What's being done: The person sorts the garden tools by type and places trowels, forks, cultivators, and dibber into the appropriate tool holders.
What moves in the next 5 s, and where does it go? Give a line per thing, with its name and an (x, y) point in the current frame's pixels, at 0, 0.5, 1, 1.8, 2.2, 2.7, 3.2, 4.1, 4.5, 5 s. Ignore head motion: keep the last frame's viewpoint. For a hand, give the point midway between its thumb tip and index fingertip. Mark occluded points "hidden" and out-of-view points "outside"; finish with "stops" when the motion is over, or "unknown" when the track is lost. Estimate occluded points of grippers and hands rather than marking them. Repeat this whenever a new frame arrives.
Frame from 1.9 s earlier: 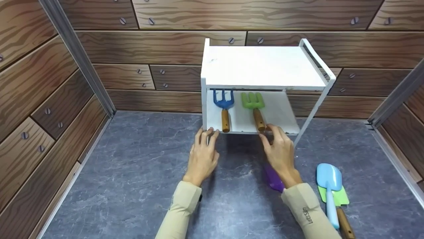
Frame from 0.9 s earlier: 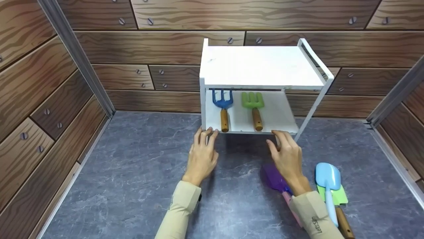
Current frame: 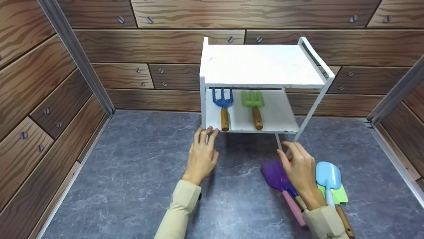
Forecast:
right hand: (284, 149) (289, 156) (293, 163) (299, 175) (298, 180) (297, 187) (298, 197) (293, 207) (294, 204) (295, 200)

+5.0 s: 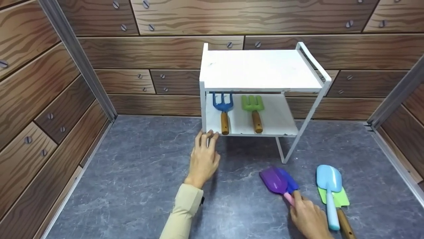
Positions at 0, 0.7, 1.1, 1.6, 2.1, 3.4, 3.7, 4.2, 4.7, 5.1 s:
purple scoop with pink handle: (283, 190) (287, 184) (290, 177) (293, 172) (297, 169) (296, 166) (297, 166) (296, 160) (294, 156) (293, 149)
right hand: (296, 203) (300, 198) (302, 192) (305, 188) (307, 186) (307, 184) (308, 182) (307, 176) (310, 173) (310, 167)

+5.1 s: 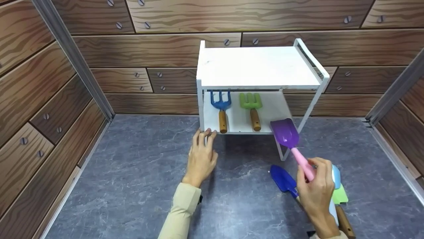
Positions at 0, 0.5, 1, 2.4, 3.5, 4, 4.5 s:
purple scoop with pink handle: (291, 146) (291, 141) (287, 134) (278, 111) stops
right hand: (308, 165) (315, 157) (304, 158) (293, 135) (297, 139) (301, 152) (306, 162)

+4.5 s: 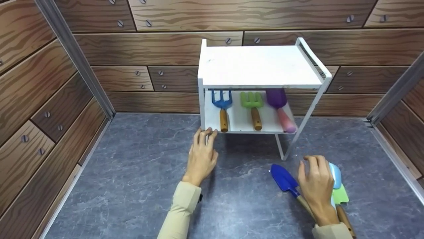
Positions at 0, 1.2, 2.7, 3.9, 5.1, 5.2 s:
dark blue trowel with wooden handle: (295, 192) (295, 192) (296, 185) (291, 166) (280, 149) (280, 148)
right hand: (307, 162) (307, 189) (308, 196) (302, 178) (291, 161) (290, 161)

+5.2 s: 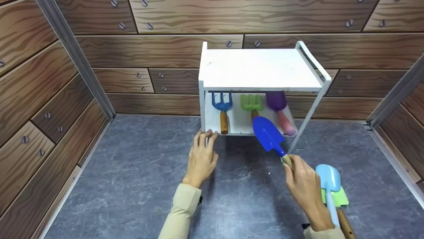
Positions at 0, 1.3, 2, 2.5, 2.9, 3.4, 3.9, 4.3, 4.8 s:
dark blue trowel with wooden handle: (280, 150) (268, 135) (265, 129) (263, 125) (258, 121) (252, 110) (253, 97) (246, 90) (233, 77)
right hand: (290, 163) (279, 149) (276, 142) (275, 138) (275, 135) (273, 133) (275, 115) (274, 109) (248, 98)

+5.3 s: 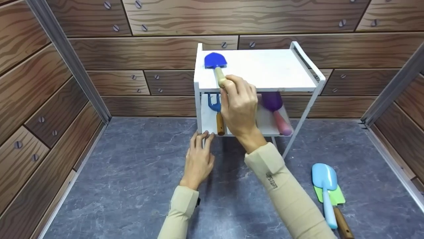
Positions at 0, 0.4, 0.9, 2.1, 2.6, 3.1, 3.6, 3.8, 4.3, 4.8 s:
right hand: (227, 89) (224, 87) (233, 97) (257, 126) (263, 134) (272, 142) (281, 150) (286, 153) (294, 160) (304, 170)

